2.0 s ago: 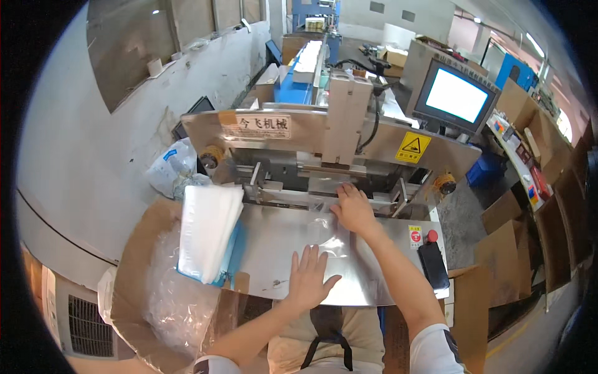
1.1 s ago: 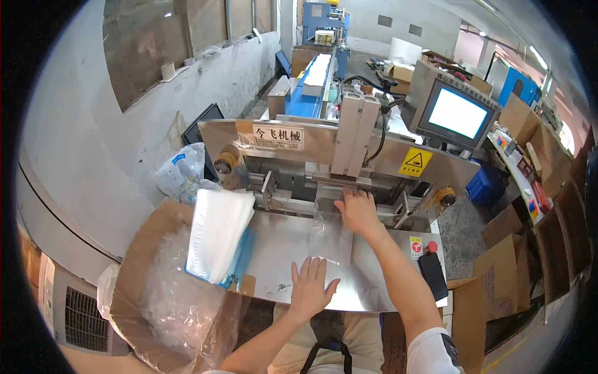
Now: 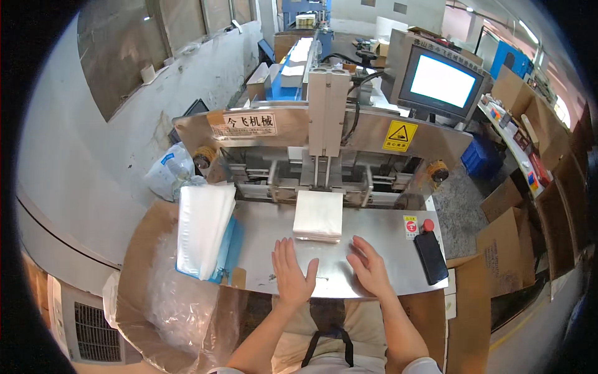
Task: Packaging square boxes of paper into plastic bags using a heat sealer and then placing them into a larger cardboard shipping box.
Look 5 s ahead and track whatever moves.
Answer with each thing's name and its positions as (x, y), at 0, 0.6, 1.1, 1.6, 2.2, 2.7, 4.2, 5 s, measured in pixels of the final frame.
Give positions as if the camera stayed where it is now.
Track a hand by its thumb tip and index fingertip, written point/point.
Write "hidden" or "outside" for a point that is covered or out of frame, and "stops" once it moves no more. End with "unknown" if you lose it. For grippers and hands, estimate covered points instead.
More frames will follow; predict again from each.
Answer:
white square paper pack: (318, 216) (326, 229) (354, 267) (477, 308) (438, 327) (451, 310) hidden hidden
clear plastic bag: (318, 218) (326, 229) (355, 267) (478, 308) (439, 327) hidden hidden hidden
clear plastic bag: hidden hidden hidden hidden hidden hidden (346, 300) (318, 250)
left hand: (317, 261)/(292, 241) (313, 235)/(307, 231) (334, 252)/(320, 229) (279, 187)/(280, 186) (181, 236)/(182, 229) (191, 223)/(185, 216) (342, 307)/(346, 294) (307, 223)/(304, 227)
right hand: (352, 258)/(358, 240) (342, 236)/(343, 221) (376, 265)/(370, 254) (487, 318)/(488, 312) (436, 341)/(432, 344) (454, 322)/(455, 319) (355, 307)/(363, 302) (348, 230)/(347, 231)

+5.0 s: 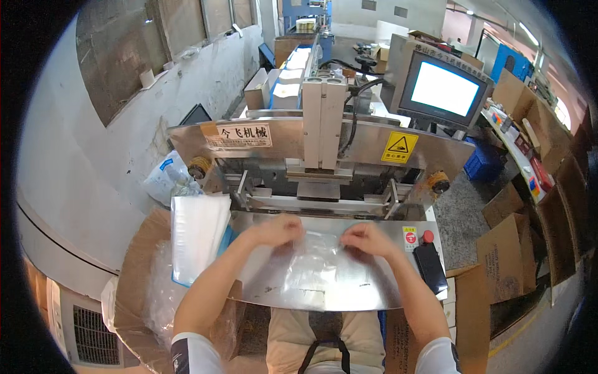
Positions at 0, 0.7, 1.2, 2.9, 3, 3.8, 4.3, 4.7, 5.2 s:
white square paper pack: hidden hidden hidden (317, 226) (316, 226) (358, 290) (480, 331) (430, 373) hidden
clear plastic bag: (315, 262) (323, 229) (313, 231) (317, 226) (316, 226) (358, 290) (480, 331) (430, 373) hidden
left hand: (304, 234)/(301, 238) (324, 234)/(316, 215) (332, 284)/(317, 263) (300, 230)/(288, 222) (301, 227)/(289, 220) (341, 273)/(336, 248) (333, 215)/(319, 217) (312, 232)/(312, 222) (148, 248)/(147, 245)
right hand: (346, 241)/(345, 243) (326, 217)/(331, 194) (324, 216)/(330, 191) (338, 241)/(347, 228) (336, 240)/(343, 226) (370, 310)/(381, 264) (484, 335)/(489, 330) outside (442, 356)/(450, 351)

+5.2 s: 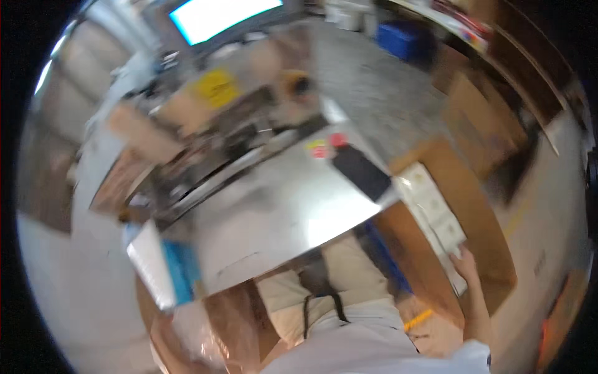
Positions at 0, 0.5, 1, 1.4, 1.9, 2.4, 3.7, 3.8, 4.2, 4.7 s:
clear plastic bag: hidden (159, 257) (205, 272) (282, 288) (288, 275) (266, 251) (234, 204) (236, 205) (233, 202) (236, 191)
left hand: (147, 296)/(147, 295) (147, 266)/(147, 267) (184, 278)/(181, 270) (265, 293)/(265, 285) (281, 286)/(278, 273) (239, 250)/(239, 248) (270, 241)/(247, 228) (271, 240)/(248, 228) (270, 243)/(251, 232) (255, 243)/(222, 237)
right hand: (454, 256)/(462, 246) (433, 212)/(436, 193) (308, 241)/(298, 195) (281, 270)/(281, 266) (299, 279)/(301, 272) (280, 231)/(283, 226) (236, 180)/(232, 159) (237, 177)/(232, 158) (226, 171)/(223, 151) (223, 163)/(226, 147)

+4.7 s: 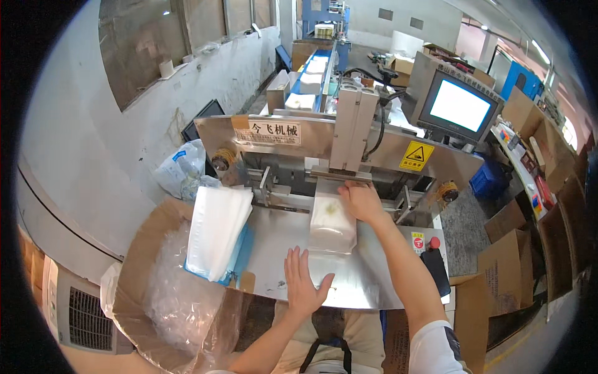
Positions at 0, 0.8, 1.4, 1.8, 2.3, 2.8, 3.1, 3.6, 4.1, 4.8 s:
white square paper pack: (333, 215) (333, 215) (341, 252) (364, 287) (392, 350) (405, 352) (434, 349) outside (446, 372) hidden
clear plastic bag: (333, 222) (332, 227) (340, 251) (359, 286) (382, 350) (394, 350) (423, 346) outside (443, 373) hidden
left hand: (334, 276)/(308, 253) (323, 259)/(299, 241) (327, 251)/(314, 235) (344, 297)/(338, 262) (357, 343)/(384, 296) (375, 347)/(391, 316) (406, 340)/(411, 312) (317, 301)/(312, 288) (253, 271)/(256, 267) (195, 231)/(196, 227)
right hand: (344, 193)/(350, 182) (373, 255)/(373, 244) (365, 260)/(369, 240) (392, 279)/(394, 255) (390, 313)/(389, 303) (414, 333)/(414, 317) (420, 362)/(449, 330) outside outside (450, 358)/(449, 361)

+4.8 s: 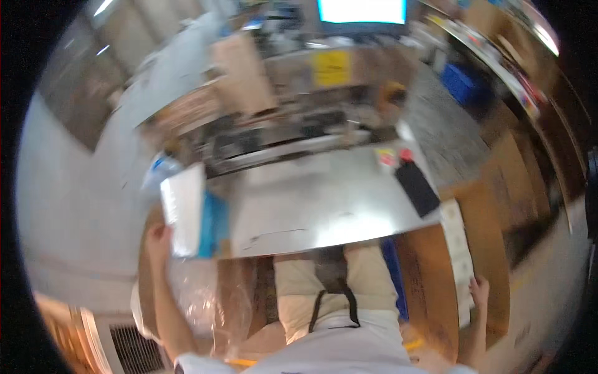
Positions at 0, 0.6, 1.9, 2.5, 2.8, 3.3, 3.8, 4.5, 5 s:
clear plastic bag: hidden (174, 201) (318, 259) (293, 195) (287, 175) (284, 168) (283, 172) (287, 178) (279, 174)
left hand: (168, 224)/(171, 221) (162, 208)/(161, 211) (305, 260)/(304, 254) (277, 176)/(274, 181) (272, 143)/(273, 142) (297, 191)/(288, 175) (316, 217)/(297, 199) (307, 214)/(280, 197) (293, 214)/(261, 200)
right hand: (472, 280)/(471, 283) (451, 225)/(451, 212) (339, 251)/(341, 246) (317, 170)/(320, 171) (308, 138)/(312, 136) (291, 164)/(292, 139) (293, 164)/(293, 138) (284, 143)/(287, 126) (302, 157)/(305, 138)

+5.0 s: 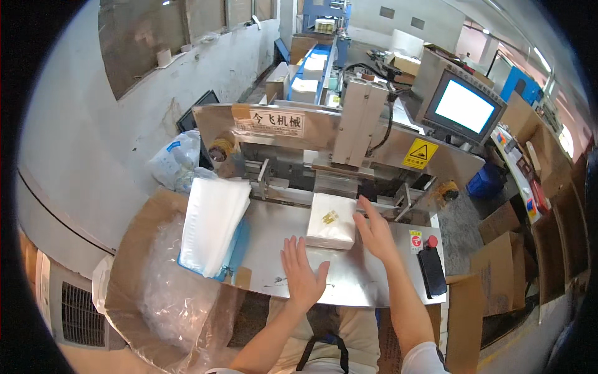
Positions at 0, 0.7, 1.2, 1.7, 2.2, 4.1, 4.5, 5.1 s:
white square paper pack: (331, 221) (331, 220) (354, 259) (388, 281) (450, 373) hidden hidden hidden
clear plastic bag: (331, 223) (331, 220) (354, 259) (388, 281) (450, 373) hidden hidden hidden
clear plastic bag: hidden hidden hidden hidden hidden (249, 194) (348, 302) (348, 305)
left hand: (329, 264)/(304, 241) (322, 220)/(305, 212) (341, 272)/(323, 236) (354, 245)/(348, 227) (345, 209)/(335, 205) (234, 208)/(240, 196) (332, 302)/(332, 296) (335, 308)/(331, 304)
right hand: (360, 216)/(365, 199) (349, 229)/(353, 217) (375, 269)/(388, 236) (397, 302)/(412, 262) outside (423, 305)/(434, 281) (371, 292)/(377, 290) (369, 312)/(373, 309)

